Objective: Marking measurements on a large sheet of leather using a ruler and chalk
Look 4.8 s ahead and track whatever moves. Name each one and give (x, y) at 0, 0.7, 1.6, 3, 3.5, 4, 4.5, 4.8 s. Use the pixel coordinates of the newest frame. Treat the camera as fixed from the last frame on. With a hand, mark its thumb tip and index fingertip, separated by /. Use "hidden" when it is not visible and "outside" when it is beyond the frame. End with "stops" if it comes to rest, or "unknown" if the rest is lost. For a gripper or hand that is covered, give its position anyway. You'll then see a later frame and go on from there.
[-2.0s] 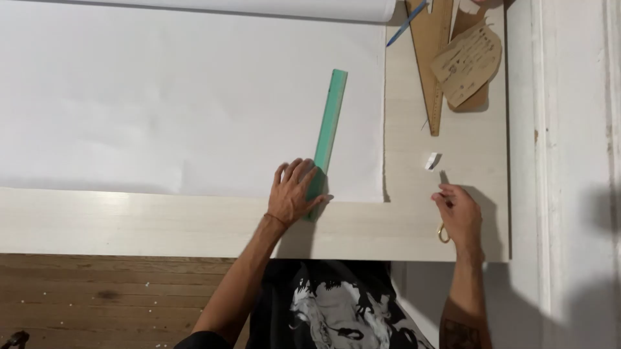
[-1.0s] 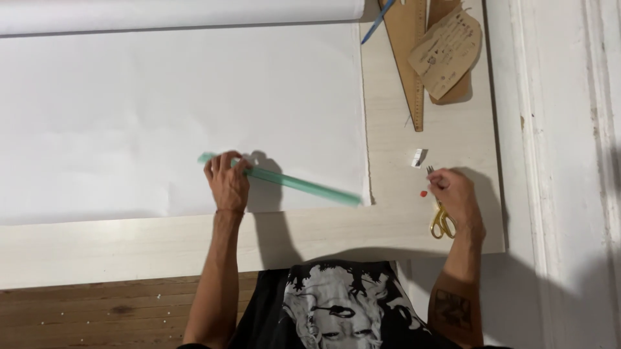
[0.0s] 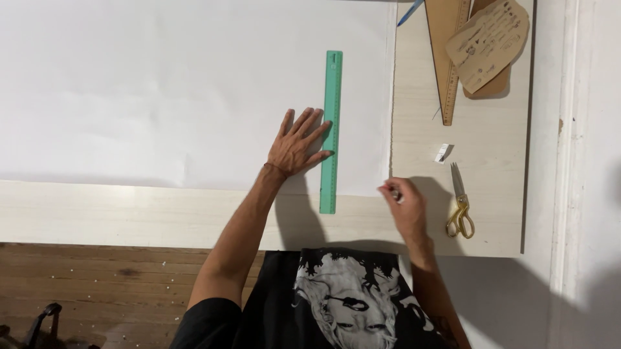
green plastic ruler: (331, 132) (333, 118) stops
small red chalk: (381, 188) (361, 178) (370, 175) (374, 175) (398, 166) (403, 164) (402, 162) (404, 147)
left hand: (332, 154)/(331, 121) (273, 126)/(258, 100) (334, 152)/(335, 108) (334, 160)/(334, 111) stops
right hand: (378, 190)/(385, 184) (358, 182)/(360, 175) (368, 177)/(368, 170) (371, 177)/(370, 169) (398, 168)/(397, 159) (402, 166)/(402, 157) (402, 165)/(401, 155) (405, 151)/(408, 141)

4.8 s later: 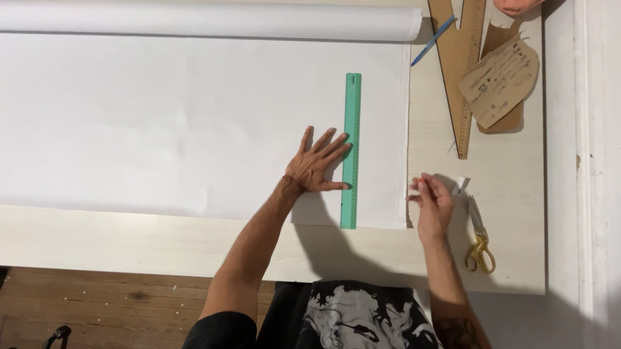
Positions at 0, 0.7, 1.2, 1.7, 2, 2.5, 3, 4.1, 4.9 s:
green plastic ruler: (351, 150) (362, 141) stops
small red chalk: (420, 180) (412, 114) (411, 112) (411, 113) (410, 114) (408, 114) (393, 93) (372, 77) (384, 70)
right hand: (422, 184)/(424, 174) (413, 113)/(413, 112) (411, 113)/(411, 110) (411, 113)/(411, 112) (411, 115)/(411, 112) (409, 115)/(408, 112) (394, 94)/(393, 90) (375, 77)/(372, 75) (385, 69)/(384, 67)

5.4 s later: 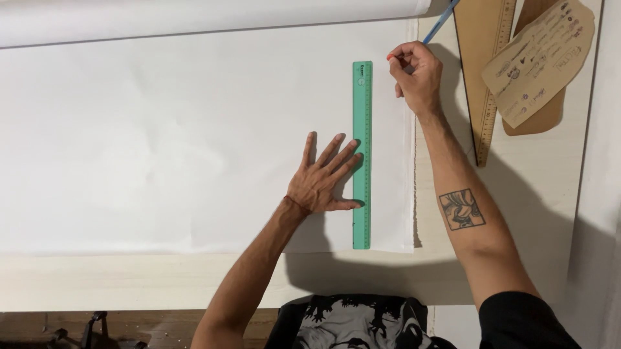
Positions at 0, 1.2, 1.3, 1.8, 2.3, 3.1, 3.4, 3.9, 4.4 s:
small red chalk: (391, 57) (376, 57) (375, 55) (375, 56) (373, 57) (371, 57) (372, 58) (372, 59) (406, 60)
right hand: (391, 58)/(391, 59) (379, 56)/(376, 55) (378, 55)/(377, 55) (377, 56)/(375, 56) (376, 58)/(372, 55) (373, 58)/(371, 54) (375, 58)/(371, 54) (376, 58)/(372, 54) (406, 63)/(404, 60)

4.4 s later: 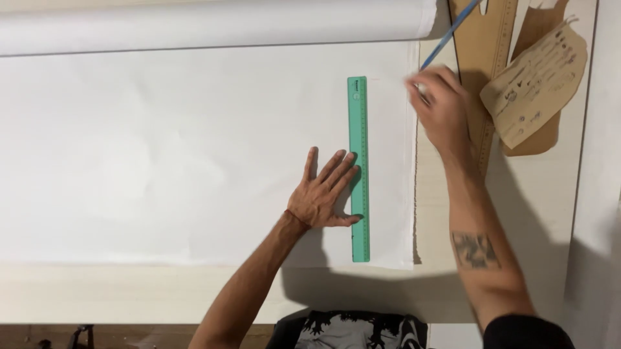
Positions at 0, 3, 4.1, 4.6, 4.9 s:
green plastic ruler: (359, 169) (228, 146) (228, 146) (215, 152) (217, 150)
small red chalk: (408, 81) hidden hidden (248, 214) (247, 217)
left hand: (362, 221)/(357, 165) (237, 340)/(240, 305) (221, 246)/(216, 222) (217, 220)/(203, 190) (210, 219)/(202, 173)
right hand: (409, 84)/(407, 81) (228, 191)/(224, 170) (235, 190)/(242, 178) (252, 215)/(255, 211) (248, 219)/(250, 215)

